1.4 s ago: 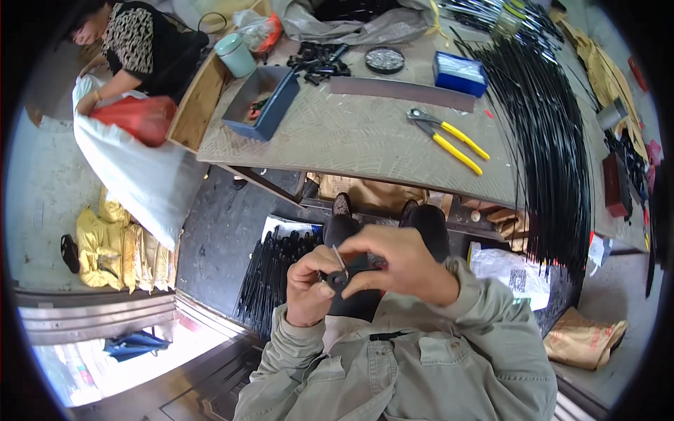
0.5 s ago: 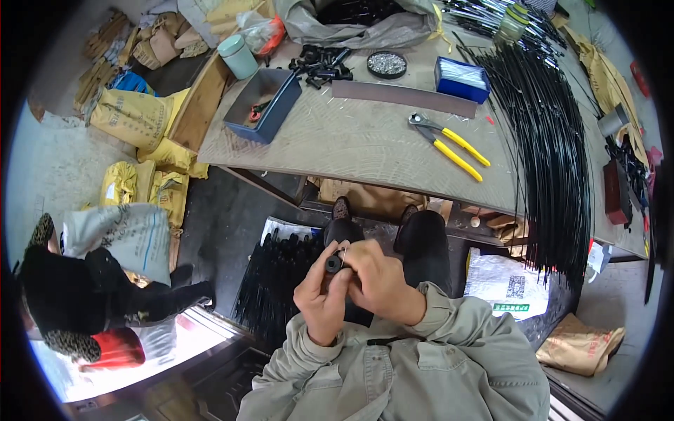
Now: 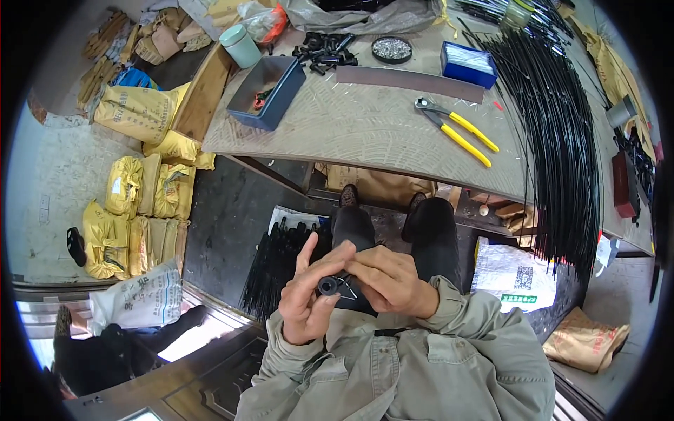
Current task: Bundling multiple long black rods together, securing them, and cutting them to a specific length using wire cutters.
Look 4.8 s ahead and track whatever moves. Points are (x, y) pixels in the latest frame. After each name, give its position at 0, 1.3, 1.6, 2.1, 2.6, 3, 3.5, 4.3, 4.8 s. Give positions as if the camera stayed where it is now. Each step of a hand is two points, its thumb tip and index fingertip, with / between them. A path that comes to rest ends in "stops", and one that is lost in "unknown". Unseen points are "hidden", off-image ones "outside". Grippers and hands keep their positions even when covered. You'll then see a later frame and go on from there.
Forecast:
yellow-handled wire cutters: (455, 128) (474, 129) (469, 122) (429, 240) (401, 253) (409, 292) (423, 310) (413, 283) (395, 270)
black rod bundle with round plastic hub: (329, 285) (314, 267) (312, 268) (352, 259) (347, 254) (353, 288) (358, 302) (352, 286) (338, 270)
thin silver wire: (349, 289) hidden hidden (367, 262) (368, 252) (377, 285) (378, 302) (375, 284) hidden
left hand: (343, 291)/(338, 256) (294, 274)/(328, 250) (300, 279)/(328, 267) (340, 270)/(372, 260) (343, 269)/(368, 242) (368, 300)/(378, 253) (377, 328)/(388, 274) (378, 324)/(386, 269) (336, 284)/(357, 243)
right hand: (358, 278)/(349, 262) (437, 140)/(453, 129) (441, 130)/(455, 125) (441, 210)/(429, 196) (418, 231)/(414, 223) (442, 287)/(431, 274) (443, 328)/(426, 290) (443, 289)/(428, 265) (417, 271)/(412, 258)

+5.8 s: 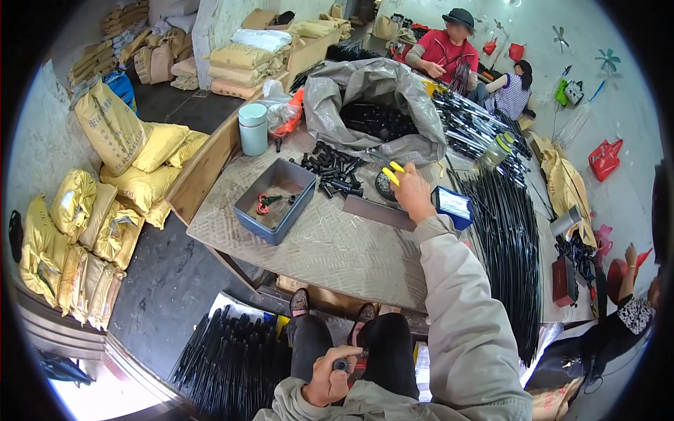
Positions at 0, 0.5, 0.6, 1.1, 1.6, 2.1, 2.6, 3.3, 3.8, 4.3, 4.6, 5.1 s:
yellow-handled wire cutters: (392, 174) (395, 169) (397, 169) (379, 313) (400, 359) (403, 363) (393, 361) (436, 371) (431, 376) (424, 373) (420, 374) (412, 376)
black rod bundle with round plastic hub: (341, 365) (336, 360) (337, 361) (348, 362) (337, 377) (369, 384) (364, 386) (391, 393) (386, 392) (381, 394) (376, 394) (342, 392)
left hand: (344, 373)/(356, 349) (339, 367)/(352, 345) (339, 367)/(352, 345) (339, 364)/(352, 331) (325, 382)/(338, 347) (370, 394)/(363, 354) (363, 397)/(361, 360) (395, 404)/(400, 375) (388, 403)/(394, 374) (382, 406)/(388, 375) (380, 409)/(385, 375) (336, 406)/(357, 375)
right hand: (394, 185)/(398, 180) (396, 181)/(401, 177) (397, 180)/(403, 176) (376, 328)/(379, 318) (399, 378)/(411, 370) (406, 376)/(415, 368) (396, 375)/(402, 365) (405, 393)/(404, 386) (395, 393)/(400, 385) (386, 392)/(392, 385) (385, 393)/(386, 386) (378, 388)/(384, 380)

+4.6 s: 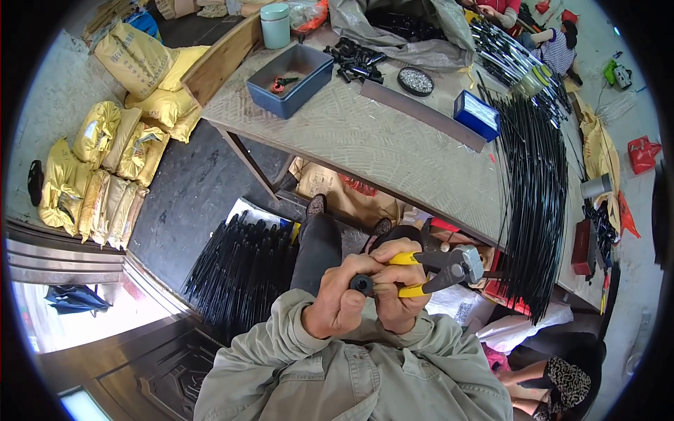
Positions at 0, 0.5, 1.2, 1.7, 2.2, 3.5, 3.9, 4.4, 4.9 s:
yellow-handled wire cutters: (418, 272) (409, 274) (409, 270) (407, 275) (415, 298) (455, 157) stops
black rod bundle with round plastic hub: (361, 284) (323, 274) (337, 272) (331, 277) (334, 282) hidden hidden hidden hidden
left hand: (360, 300)/(378, 264) (309, 285)/(347, 260) (328, 282)/(358, 252) (324, 285)/(351, 254) (323, 290)/(365, 269) (247, 235)/(231, 219) (331, 247)/(333, 235) (382, 282)/(390, 271) (451, 281)/(462, 272)
right hand: (373, 285)/(376, 278) (368, 281)/(376, 272) (420, 267)/(415, 246) (426, 281)/(420, 260) (428, 314)/(415, 296) (503, 186)/(502, 186) (492, 177)/(512, 178) (497, 166)/(506, 162) (514, 169)/(513, 173)

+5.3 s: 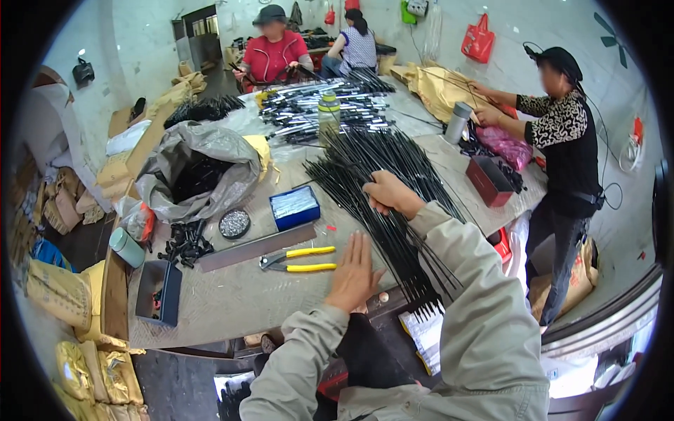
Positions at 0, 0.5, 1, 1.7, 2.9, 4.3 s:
handful of long black rods: (392, 205) (401, 84) (313, 147) (246, 238) (248, 238) (204, 336)
left hand: (384, 271)/(372, 241) (399, 256)/(381, 225) (369, 275)/(360, 246) (226, 211)/(244, 203) (247, 216)/(258, 195) (210, 318)/(208, 298)
right hand: (366, 191)/(370, 197) (389, 70)/(391, 82) (319, 164)/(319, 161) (362, 212)/(370, 206) (295, 264)/(288, 246) (264, 381)/(252, 385)

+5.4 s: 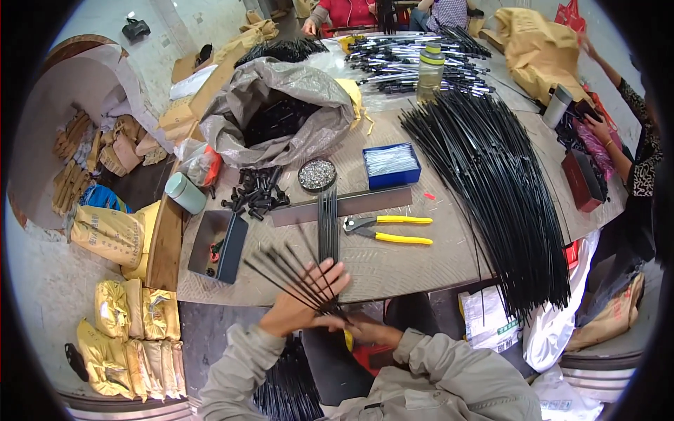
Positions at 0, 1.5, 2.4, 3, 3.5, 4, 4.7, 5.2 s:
handful of long black rods: (327, 263) (329, 259) (327, 260) (334, 250) (332, 259) (331, 263) (329, 275) (328, 274)
left hand: (338, 326)/(338, 270) (346, 307)/(344, 263) (341, 305)/(339, 260) (346, 300)/(347, 260) (348, 302)/(340, 256) (334, 289)/(340, 256) (342, 302)/(334, 259) (335, 291)/(336, 259)
right hand: (337, 323)/(329, 322) (407, 315)/(423, 303) (518, 285)/(504, 270) (366, 126)/(364, 128) (397, 156)/(397, 154) (397, 141)/(394, 140) (365, 192)/(355, 189) (362, 193)/(352, 191)

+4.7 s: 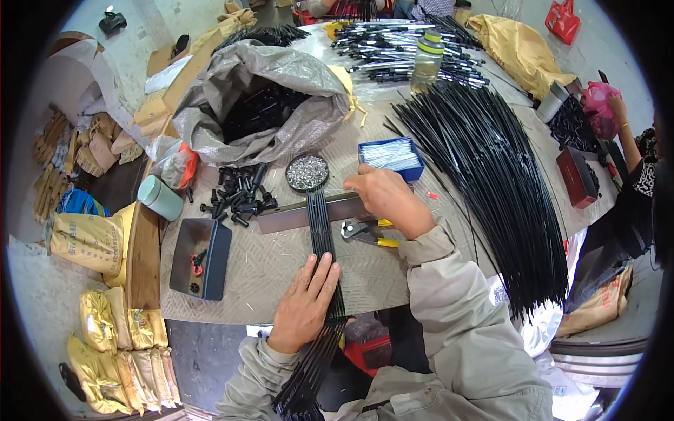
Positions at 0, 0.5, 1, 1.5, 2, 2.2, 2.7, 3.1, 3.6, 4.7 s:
handful of long black rods: (329, 284) (328, 284) (329, 286) (333, 289) (333, 292) stops
thin silver wire: (337, 189) (332, 191) (329, 190) (331, 192) (331, 190) (330, 190) (324, 190) (323, 191) hidden (317, 201)
left hand: (344, 312)/(334, 267) (336, 301)/(336, 267) (342, 307)/(334, 267) (357, 326)/(340, 268) (354, 323)/(338, 265) (353, 316)/(340, 265) (333, 300)/(343, 267) (355, 320)/(344, 269) (357, 320)/(341, 265) (357, 331)/(339, 282)
right hand: (364, 191)/(353, 188) (360, 192)/(350, 189) (354, 191)/(346, 187) (354, 189)/(345, 185) (357, 187)/(345, 183) (356, 188)/(344, 186) (348, 189)/(339, 185) (348, 188)/(341, 185) (378, 155)/(377, 154) (363, 193)/(353, 192)

